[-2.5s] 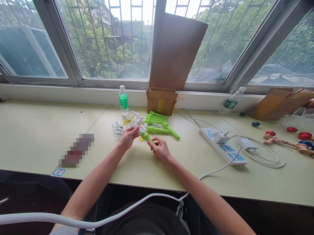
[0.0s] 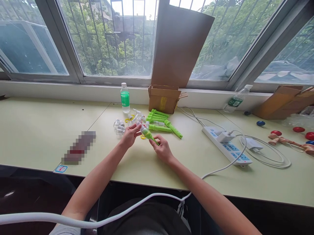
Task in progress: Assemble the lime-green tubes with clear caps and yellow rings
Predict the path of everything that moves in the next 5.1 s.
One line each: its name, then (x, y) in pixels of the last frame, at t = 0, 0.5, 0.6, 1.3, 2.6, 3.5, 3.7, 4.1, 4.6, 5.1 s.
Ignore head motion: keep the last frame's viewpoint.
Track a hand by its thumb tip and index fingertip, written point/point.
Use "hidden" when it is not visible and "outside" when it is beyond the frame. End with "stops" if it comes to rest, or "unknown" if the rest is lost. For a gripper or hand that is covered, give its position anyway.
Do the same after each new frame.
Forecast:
lime-green tube: (152, 138) (152, 141) (153, 143) (154, 137) (157, 140) (183, 124) (190, 127) (188, 132) (189, 134) (189, 135)
clear plastic cap: (143, 128) (143, 128) (143, 128) (145, 124) (150, 121) (178, 106) (185, 110) (180, 119) (180, 122) (179, 123)
left hand: (141, 126)/(143, 124) (141, 126)/(143, 125) (141, 126)/(143, 125) (139, 124)/(142, 124) (140, 125)/(146, 127) (152, 139)/(150, 139) (151, 138)/(151, 140) (150, 138)/(150, 139) (149, 139)/(149, 139) (151, 137)/(148, 139)
right hand: (150, 141)/(152, 143) (152, 139)/(154, 143) (152, 139)/(154, 143) (153, 138)/(151, 138) (154, 139)/(153, 141) (178, 125)/(180, 127) (184, 127)/(185, 129) (184, 133)/(185, 135) stops

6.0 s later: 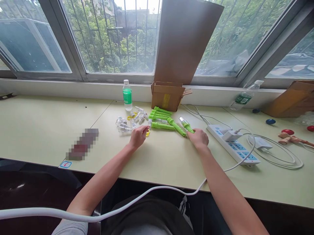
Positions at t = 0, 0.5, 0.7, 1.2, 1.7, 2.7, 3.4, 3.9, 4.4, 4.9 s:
left hand: (149, 128)/(151, 128) (138, 121)/(150, 123) (137, 120)/(150, 123) (136, 119)/(149, 124) (136, 119)/(150, 125) (148, 126)/(152, 130) (153, 137)/(153, 138) (150, 136)/(150, 133) (146, 136)/(150, 132) (147, 136)/(150, 128)
right hand: (187, 132)/(190, 133) (187, 133)/(190, 132) (188, 133)/(190, 133) (188, 133)/(191, 135) (188, 134)/(191, 135) (189, 130)/(193, 130) (173, 134)/(177, 140) (169, 137)/(173, 142) (169, 136)/(168, 132) (169, 135)/(168, 129)

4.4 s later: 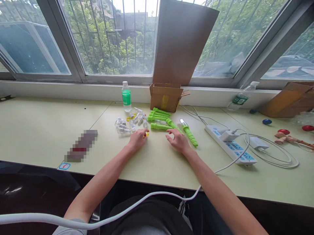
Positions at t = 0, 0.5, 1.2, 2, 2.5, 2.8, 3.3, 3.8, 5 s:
lime-green tube: (161, 127) (161, 132) (161, 137) (159, 135) (159, 135) (159, 135) (159, 136) (159, 135) (160, 138)
left hand: (145, 137)/(149, 133) (146, 137)/(149, 129) (150, 134)/(148, 132) (149, 132)/(150, 134) (148, 133)/(149, 132) (147, 132)/(149, 131) (145, 132)/(149, 130) (148, 136)/(153, 131) (155, 136)/(152, 135)
right hand: (168, 136)/(167, 133) (167, 135)/(167, 129) (166, 140)/(161, 135) (164, 139)/(161, 135) (164, 139)/(160, 135) (164, 139)/(160, 135) (164, 140)/(159, 136) (164, 140)/(160, 135) (162, 142)/(158, 131)

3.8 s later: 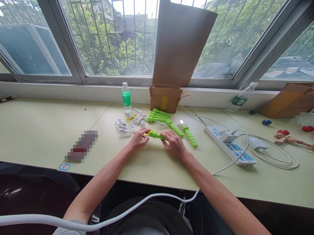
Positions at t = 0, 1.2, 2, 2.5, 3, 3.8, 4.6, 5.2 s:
lime-green tube: (158, 136) (159, 138) (159, 139) (160, 139) (160, 139) (161, 138) (161, 142) (163, 144)
yellow ring: (147, 134) (148, 135) (152, 135) (153, 133) stops
left hand: (148, 136)/(153, 132) (154, 137)/(152, 135) stops
right hand: (164, 140)/(160, 136) (161, 142)/(157, 132) (159, 142)/(155, 132) (159, 141)/(156, 131) (159, 142)/(156, 131) stops

